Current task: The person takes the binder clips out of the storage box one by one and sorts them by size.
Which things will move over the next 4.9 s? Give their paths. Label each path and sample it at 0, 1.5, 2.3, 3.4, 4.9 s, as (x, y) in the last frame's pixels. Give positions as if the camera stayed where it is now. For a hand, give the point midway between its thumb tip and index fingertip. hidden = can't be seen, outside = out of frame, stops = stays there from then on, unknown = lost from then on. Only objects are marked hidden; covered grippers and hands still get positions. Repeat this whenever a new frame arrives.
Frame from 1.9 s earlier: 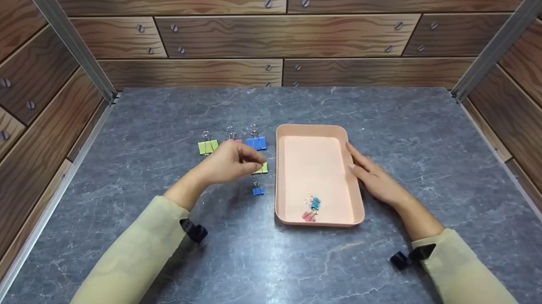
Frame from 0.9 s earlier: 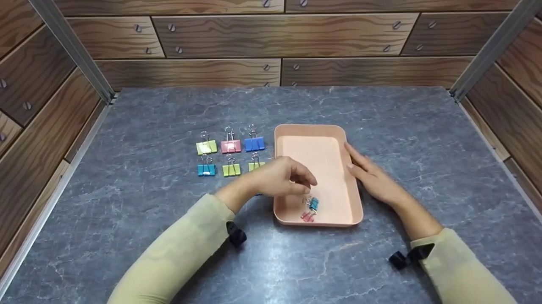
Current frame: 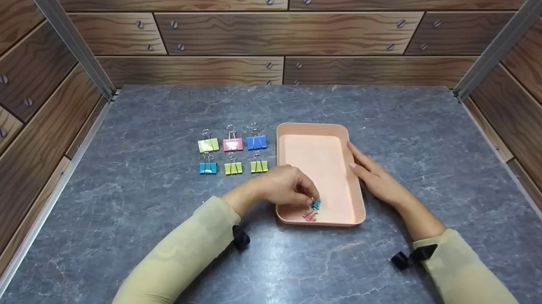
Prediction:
small teal binder clip: (316, 204) (315, 194) (297, 174) (246, 176) (234, 190)
left hand: (320, 205) (321, 194) (305, 171) (258, 172) (245, 186)

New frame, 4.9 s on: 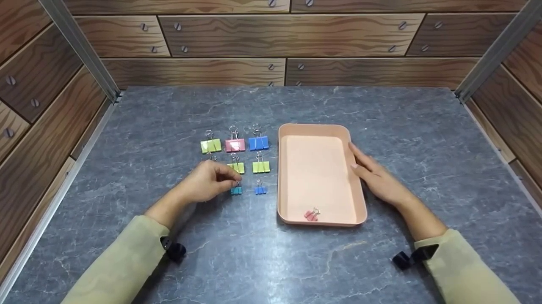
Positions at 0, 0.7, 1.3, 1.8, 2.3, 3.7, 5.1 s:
small pink binder clip: (312, 216) (312, 216) (312, 216) (312, 216) (312, 216) (313, 216) (240, 173)
left hand: (247, 186) (247, 186) (261, 177) (302, 182) (323, 196) (325, 213) (251, 170)

